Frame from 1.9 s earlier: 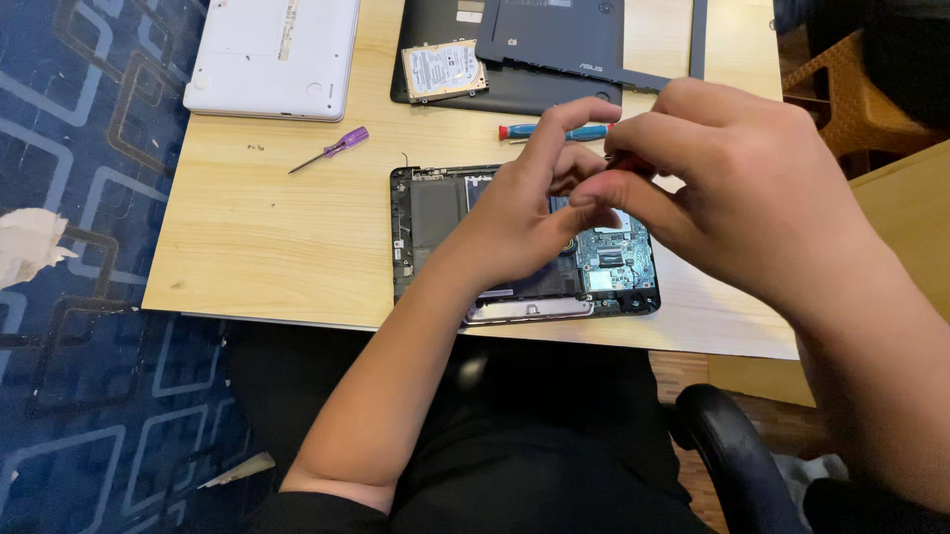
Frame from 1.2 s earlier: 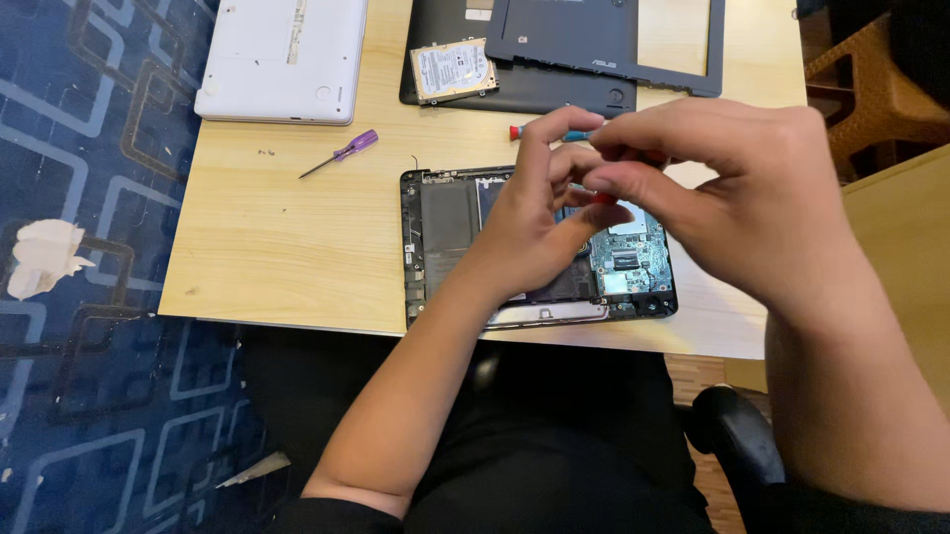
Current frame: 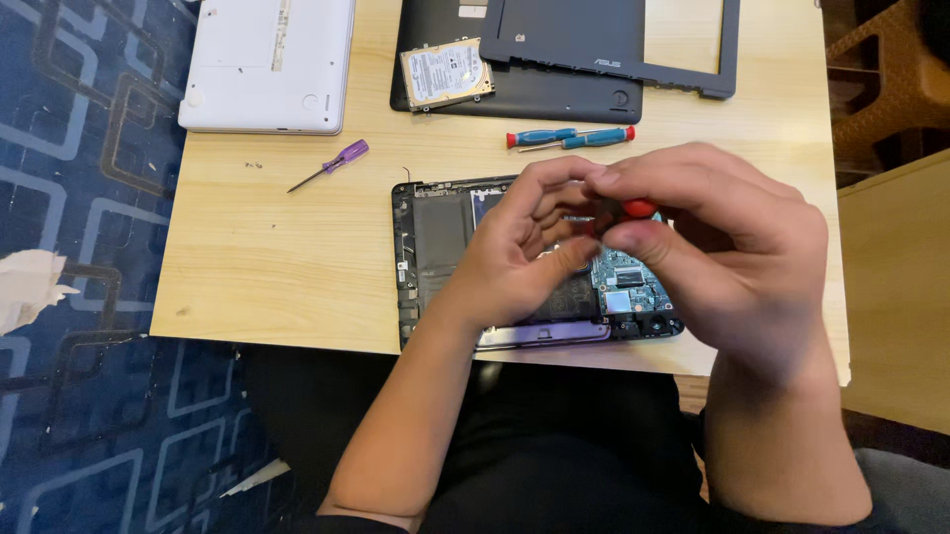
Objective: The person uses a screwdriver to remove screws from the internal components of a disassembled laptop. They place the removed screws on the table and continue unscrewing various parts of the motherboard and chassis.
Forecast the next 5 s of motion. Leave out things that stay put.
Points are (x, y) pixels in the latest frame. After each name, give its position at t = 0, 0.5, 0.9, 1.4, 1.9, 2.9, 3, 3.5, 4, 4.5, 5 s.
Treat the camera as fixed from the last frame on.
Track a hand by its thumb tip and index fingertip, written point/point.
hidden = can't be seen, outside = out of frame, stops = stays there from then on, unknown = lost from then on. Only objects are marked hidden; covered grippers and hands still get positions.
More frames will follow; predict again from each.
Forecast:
red and black screwdriver: (620, 212) (606, 210) (613, 214) (809, 231) (780, 222) (662, 262) (662, 262) (662, 263) (665, 263) (673, 260) (756, 319)
tiny screw: hidden hidden hidden hidden hidden (537, 267) (536, 267) (539, 267) (540, 270) (545, 269) (599, 316)
left hand: (597, 249)/(594, 175) (608, 243)/(587, 233) (611, 245)/(600, 234) (209, 49)/(211, 52) (241, 56)/(232, 68) (542, 275)/(516, 247) (548, 279)/(515, 248) (546, 280)/(517, 247) (545, 279)/(518, 249) (558, 286)/(528, 250) (578, 299)/(572, 283)
right hand: (610, 225)/(609, 185) (625, 209)/(611, 188) (613, 234)/(624, 179) (856, 254)/(810, 231) (842, 229)/(851, 246) (708, 246)/(727, 244) (708, 246)/(728, 245) (708, 247)/(730, 247) (710, 249)/(731, 246) (724, 253)/(750, 234) (850, 294)/(900, 290)

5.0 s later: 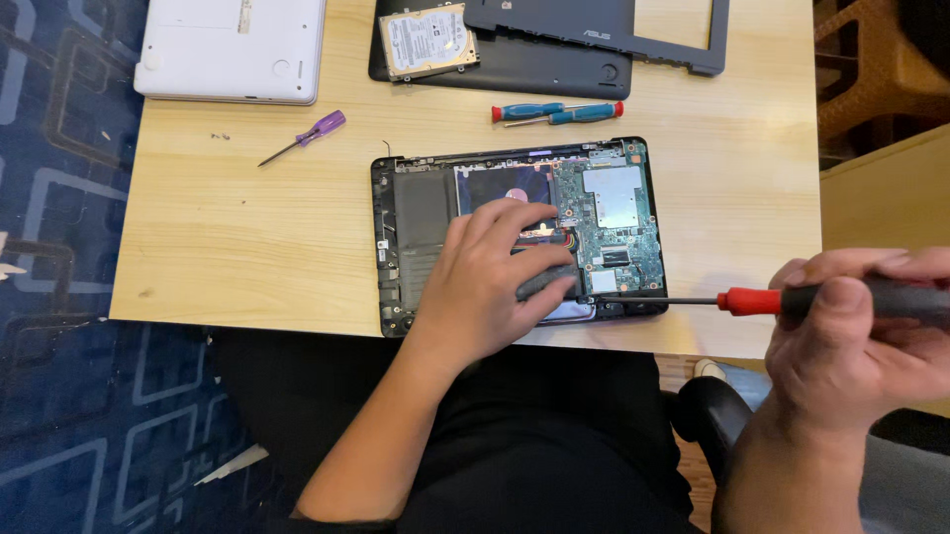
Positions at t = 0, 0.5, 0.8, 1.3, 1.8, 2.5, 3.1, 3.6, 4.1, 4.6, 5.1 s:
red and black screwdriver: (747, 301) (715, 296) (703, 300) (720, 330) (732, 338) (728, 336) (728, 333) (706, 308) (670, 292) (651, 284) (672, 284)
left hand: (569, 281)/(563, 265) (573, 288)/(564, 272) (572, 287)/(563, 271) (578, 311)/(581, 282) (584, 312)/(585, 308) (579, 308)/(577, 308) (580, 310)/(574, 301) (578, 315)/(564, 301) (579, 315)/(566, 299) (664, 315)/(682, 275) (656, 309)/(686, 242)
right hand: (841, 275)/(889, 272) (779, 263)/(848, 269) (754, 273)/(828, 274) (786, 331)/(859, 331) (817, 347)/(882, 343) (811, 340)/(876, 337) (812, 335)/(877, 331) (759, 287)/(830, 286) (680, 324)/(736, 209) (704, 281)/(665, 225) (709, 312)/(702, 224)

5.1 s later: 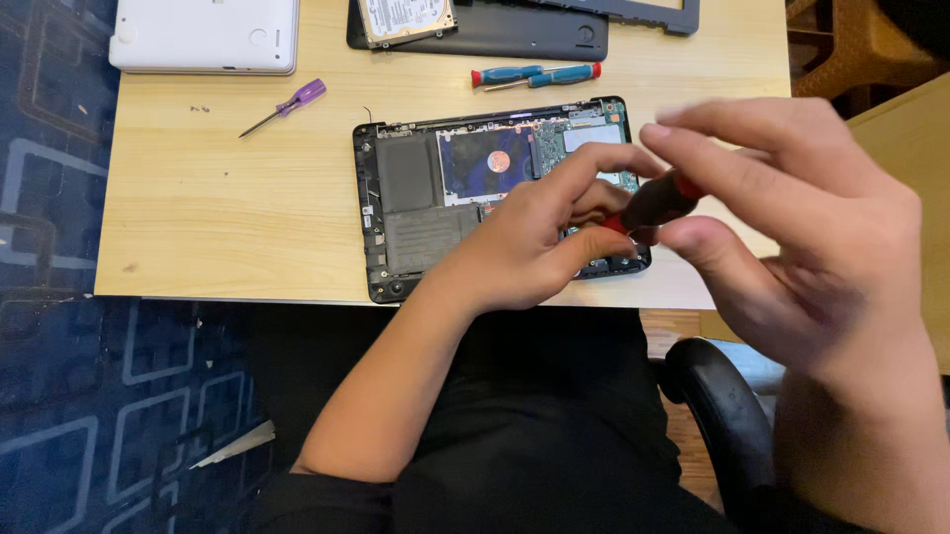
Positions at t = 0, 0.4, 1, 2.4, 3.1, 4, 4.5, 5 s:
red and black screwdriver: (638, 212) (645, 239) (624, 232) (614, 222) (620, 236) (764, 176) (730, 179) (729, 179)
left hand: (627, 245)/(652, 176) (625, 239)/(657, 180) (637, 285)/(649, 154) (280, 163)/(271, 142) (303, 166)/(294, 146) (147, 159)/(145, 151) (150, 131)/(158, 123) (182, 140)/(176, 133)
right hand: (669, 224)/(661, 143) (642, 261)/(660, 167) (618, 212)/(677, 169) (665, 229)/(647, 192) (651, 270)/(656, 210) (787, 179)/(781, 172) (742, 184)/(737, 176) (746, 185)/(736, 179)

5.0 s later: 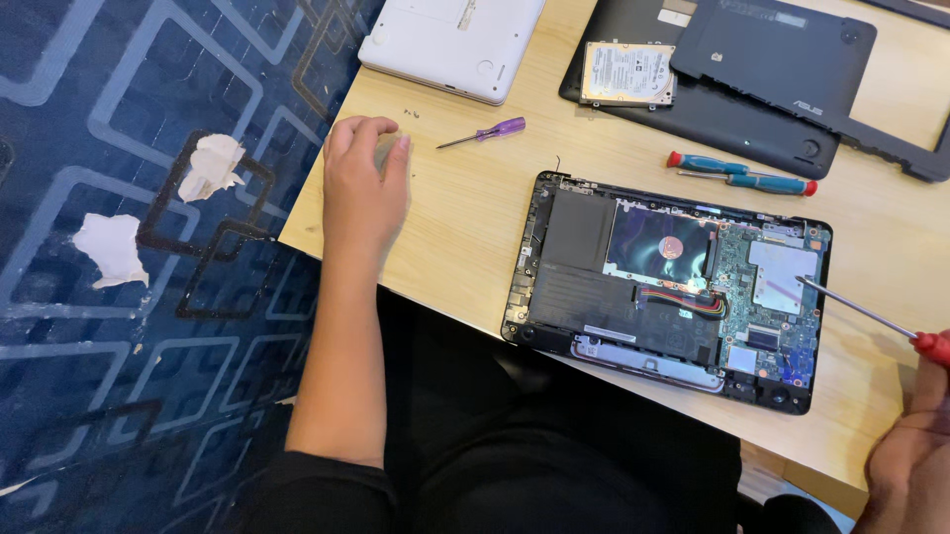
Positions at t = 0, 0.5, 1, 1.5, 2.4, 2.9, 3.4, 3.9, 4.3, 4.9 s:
red and black screwdriver: (931, 346) (926, 347) (924, 346) (923, 346) (923, 345) (924, 345) (926, 343) (928, 344) (926, 348) (723, 287)
tiny screw: (407, 111) (407, 111) (407, 111) hidden hidden hidden hidden hidden hidden (579, 257)
left hand: (401, 140)/(396, 131) (392, 139)/(396, 131) (397, 158)/(396, 147) (402, 117)/(407, 105) (397, 108)/(400, 115) (402, 114)/(405, 112) (401, 113)/(403, 106) (399, 107)/(400, 108) (479, 168)/(462, 147) (579, 249)/(569, 214)
right hand: outside/(941, 349) (936, 363)/(930, 350) (928, 352)/(924, 347) unknown

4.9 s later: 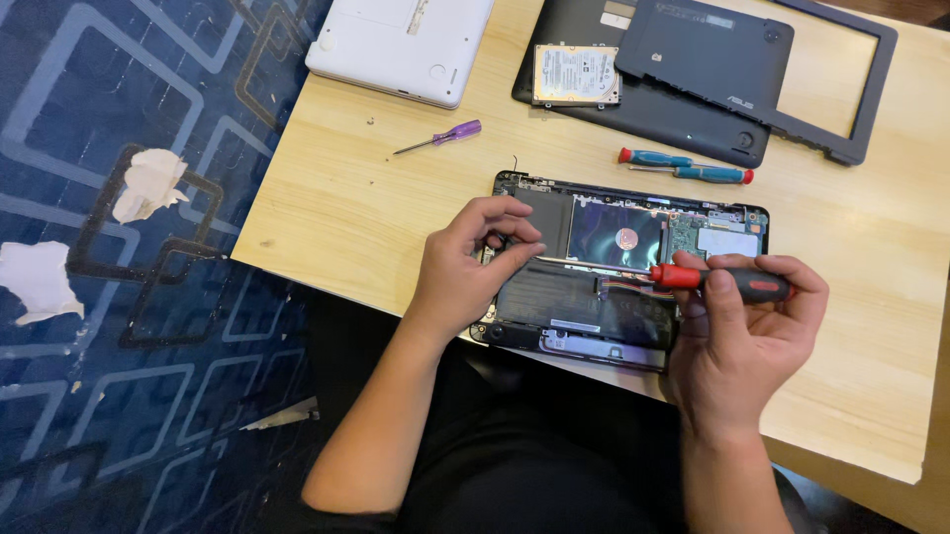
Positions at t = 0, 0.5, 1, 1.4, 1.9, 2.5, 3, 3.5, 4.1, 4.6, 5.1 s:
red and black screwdriver: (674, 276) (678, 275) (678, 276) (676, 276) (676, 277) (691, 316) (669, 312) (626, 331) (630, 328) (667, 302) (691, 281)
tiny screw: (539, 255) (547, 249) (549, 253) (550, 255) (545, 254) (561, 333) (559, 333) (552, 334) (551, 335) (555, 339) (571, 327)
left hand: (538, 247)/(525, 215) (542, 254)/(527, 218) (545, 260)/(530, 224) (547, 263)/(532, 228) (552, 272)/(541, 232) (552, 267)/(555, 244) (551, 266)/(553, 246) (550, 266)/(553, 246) (549, 265)/(553, 246) (540, 263)/(553, 251) (527, 275)/(554, 271)
right hand: (719, 272)/(769, 268) (722, 271)/(774, 273) (720, 272)/(769, 273) (717, 271)/(771, 271) (717, 271)/(770, 271) (725, 289)/(823, 255) (692, 278)/(779, 247) (642, 346)/(703, 287) (643, 335)/(715, 275) (700, 271)/(770, 225) (729, 245)/(771, 221)

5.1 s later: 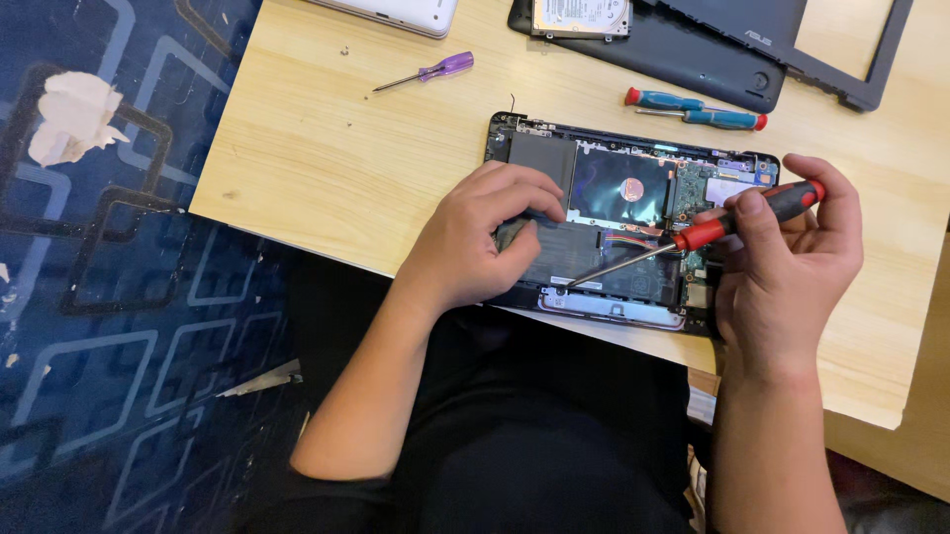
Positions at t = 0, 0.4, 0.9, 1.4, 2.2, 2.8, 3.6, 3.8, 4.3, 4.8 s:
red and black screwdriver: (699, 234) (691, 242) (693, 248) (699, 270) (622, 282) (706, 255) (702, 269) (704, 268) (716, 270) (705, 272)
left hand: (527, 228)/(558, 223) (532, 232)/(560, 225) (542, 309)/(548, 301) (543, 303)/(548, 294) (541, 303)/(546, 295) (574, 317)/(562, 278) (562, 290)/(556, 287) (562, 290)/(557, 288) (564, 300)/(555, 291) (564, 300)/(557, 291)
right hand: (744, 194)/(790, 168) (731, 199)/(781, 170) (733, 207)/(798, 180) (742, 234)/(837, 203) (597, 285)/(678, 244) (763, 219)/(798, 209) (760, 237)/(806, 227) (761, 235)/(806, 228) (786, 248)/(817, 233) (769, 247)/(807, 231)

